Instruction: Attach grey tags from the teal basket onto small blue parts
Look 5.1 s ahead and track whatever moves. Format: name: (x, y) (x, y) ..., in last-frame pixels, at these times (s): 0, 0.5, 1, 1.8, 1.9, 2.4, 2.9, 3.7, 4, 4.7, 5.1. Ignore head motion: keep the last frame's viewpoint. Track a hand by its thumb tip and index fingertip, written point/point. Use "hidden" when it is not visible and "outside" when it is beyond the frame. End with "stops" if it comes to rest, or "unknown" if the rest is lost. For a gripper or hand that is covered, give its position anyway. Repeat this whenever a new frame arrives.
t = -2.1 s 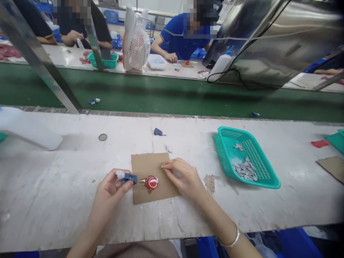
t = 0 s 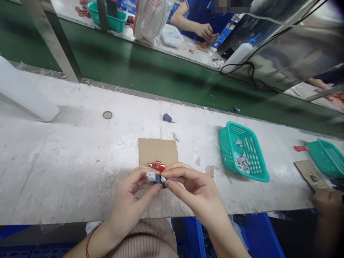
small blue part with grey tip: (155, 178) (159, 184) (171, 194) (191, 181) (192, 180) (193, 143) (135, 75) (137, 72) stops
small blue part with grey tip: (168, 118) (168, 118) (168, 118) (168, 118) (168, 118) (168, 118) (168, 118) (168, 118) (171, 118) (154, 143) (157, 148)
small grey tag: (163, 178) (164, 186) (172, 195) hidden hidden hidden hidden hidden hidden hidden hidden
small grey tag: hidden hidden hidden hidden hidden hidden hidden (201, 156) (198, 154) (168, 168) (169, 159)
left hand: (160, 182)/(161, 176) (160, 187)/(164, 181) (165, 193)/(171, 187) (176, 183)/(178, 176) (177, 183)/(178, 176) (177, 140)/(170, 134) (135, 82)/(129, 74) (170, 107)/(168, 105) (179, 122)/(179, 119) (162, 143)/(158, 141) (160, 151)/(157, 148)
right hand: (166, 180)/(162, 177) (165, 186)/(163, 186) (174, 192)/(177, 194) (187, 173)/(175, 172) (189, 173)/(176, 171) (235, 153)/(224, 147) unknown

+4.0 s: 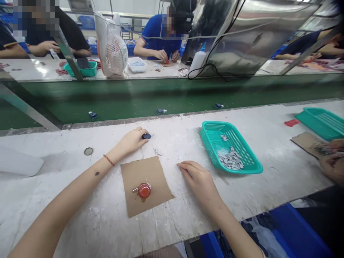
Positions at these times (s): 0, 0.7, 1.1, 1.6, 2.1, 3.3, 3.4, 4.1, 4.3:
small blue part with grey tip: (146, 136) (130, 167) (132, 172) (130, 174) (128, 176) (87, 113) (86, 113) (74, 114) (74, 114)
small blue part with grey tip: (161, 111) (161, 111) (161, 111) (161, 111) (161, 111) (161, 111) (161, 111) (110, 115) (122, 142)
small grey tag: (178, 165) (143, 191) (140, 182) (132, 175) (133, 178) hidden hidden hidden hidden
left hand: (150, 140)/(151, 137) (131, 168)/(131, 165) (132, 175)/(131, 173) (132, 178)/(131, 175) (131, 179)/(132, 174) (91, 108)/(90, 110) (96, 111)/(94, 112) (107, 112)/(110, 110) (121, 137)/(123, 135)
right hand: (183, 168)/(176, 167) (145, 191)/(137, 194) (140, 183)/(138, 182) (131, 177)/(132, 173) (129, 170)/(134, 173) (222, 153)/(218, 153) (219, 154)/(214, 154) (221, 148)/(220, 152) (211, 154)/(209, 157)

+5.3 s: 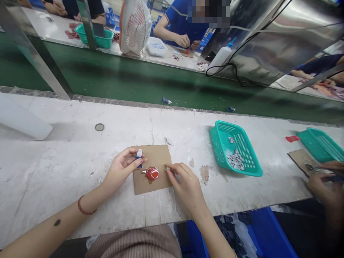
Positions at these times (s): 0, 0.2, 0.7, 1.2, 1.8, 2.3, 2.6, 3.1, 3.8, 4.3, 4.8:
small blue part with grey tip: (139, 158) (139, 158) (140, 162) (140, 161) (139, 161) (139, 163) (137, 162) (138, 153) (171, 112) (136, 81) (122, 81)
small blue part with grey tip: (166, 101) (166, 101) (166, 101) (166, 101) (166, 101) (166, 101) (166, 101) (166, 101) (106, 83) (122, 130) (123, 132)
small grey tag: (168, 168) (165, 166) (167, 165) (166, 165) (154, 173) (150, 163) (146, 162) (147, 158) hidden hidden hidden
left hand: (144, 158)/(139, 154) (144, 159)/(141, 155) (145, 163)/(141, 156) (144, 160)/(140, 156) (144, 162)/(140, 156) (144, 164)/(139, 160) (144, 163)/(138, 159) (144, 156)/(140, 153) (112, 87)/(111, 86) (124, 125)/(125, 125) (125, 127)/(128, 128)
right hand: (169, 170)/(166, 168) (171, 170)/(164, 168) (173, 167)/(166, 163) (171, 167)/(166, 166) (159, 174)/(152, 174) (153, 164)/(150, 162) (148, 163)/(144, 162) (148, 150)/(146, 152) (165, 113)/(158, 120) (135, 92)/(138, 88) (127, 95)/(129, 90)

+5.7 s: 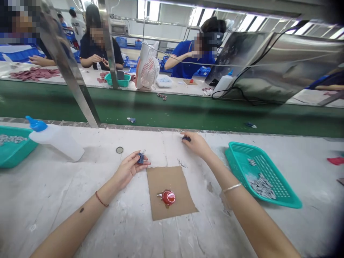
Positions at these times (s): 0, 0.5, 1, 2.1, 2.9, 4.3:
small blue part with grey tip: (141, 158) (151, 165) (152, 167) (149, 168) (156, 173) (158, 178)
small blue part with grey tip: (187, 138) (193, 158) stops
small grey tag: hidden hidden hidden (198, 188) (169, 196) (163, 180)
left hand: (142, 155)/(143, 153) (148, 162)/(147, 160) (150, 165)/(148, 161) (151, 167)/(149, 164) (158, 173)/(155, 170) (162, 181)/(158, 178)
right hand: (183, 139)/(179, 134) (243, 164)/(236, 160) (244, 177)/(242, 177) (200, 191)/(195, 186) (175, 198)/(167, 196) (165, 179)/(161, 178)

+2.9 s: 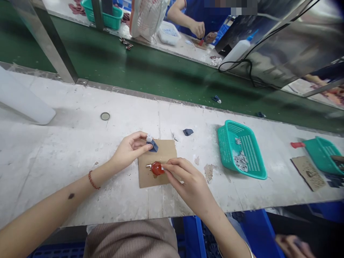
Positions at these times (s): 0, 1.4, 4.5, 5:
small blue part with grey tip: (152, 144) (151, 150) (132, 50) (132, 50)
small blue part with grey tip: (217, 99) (217, 99) (217, 99) (203, 68)
small grey tag: (162, 168) (158, 152) hidden hidden
left hand: (153, 145)/(149, 141) (156, 154)/(152, 150) (133, 72)/(130, 59) (160, 84)/(159, 80)
right hand: (168, 170)/(161, 168) (161, 151)/(155, 150) unknown

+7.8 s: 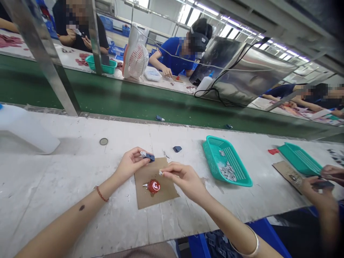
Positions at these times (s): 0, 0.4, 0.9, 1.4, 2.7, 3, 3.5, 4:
small blue part with grey tip: (148, 156) (150, 160) (148, 159) (149, 158) hidden (103, 102) (103, 102) hidden
small blue part with grey tip: (160, 118) (160, 118) (160, 118) (160, 118) (160, 118) (154, 111) (170, 127) (153, 160)
small grey tag: (161, 172) (155, 157) (152, 160) hidden hidden hidden hidden hidden
left hand: (152, 159)/(147, 156) (155, 164)/(147, 161) (154, 164)/(148, 162) (154, 160)/(149, 159) (110, 106)/(111, 104) (124, 117)/(126, 117) (134, 128)/(137, 128) (142, 159)/(144, 156)
right hand: (161, 173)/(158, 175) (156, 158)/(154, 160) (153, 161)/(152, 162) (151, 154)/(146, 155) (226, 169)/(220, 168) (225, 167)/(225, 169) (187, 175)/(187, 179) (191, 180)/(183, 174)

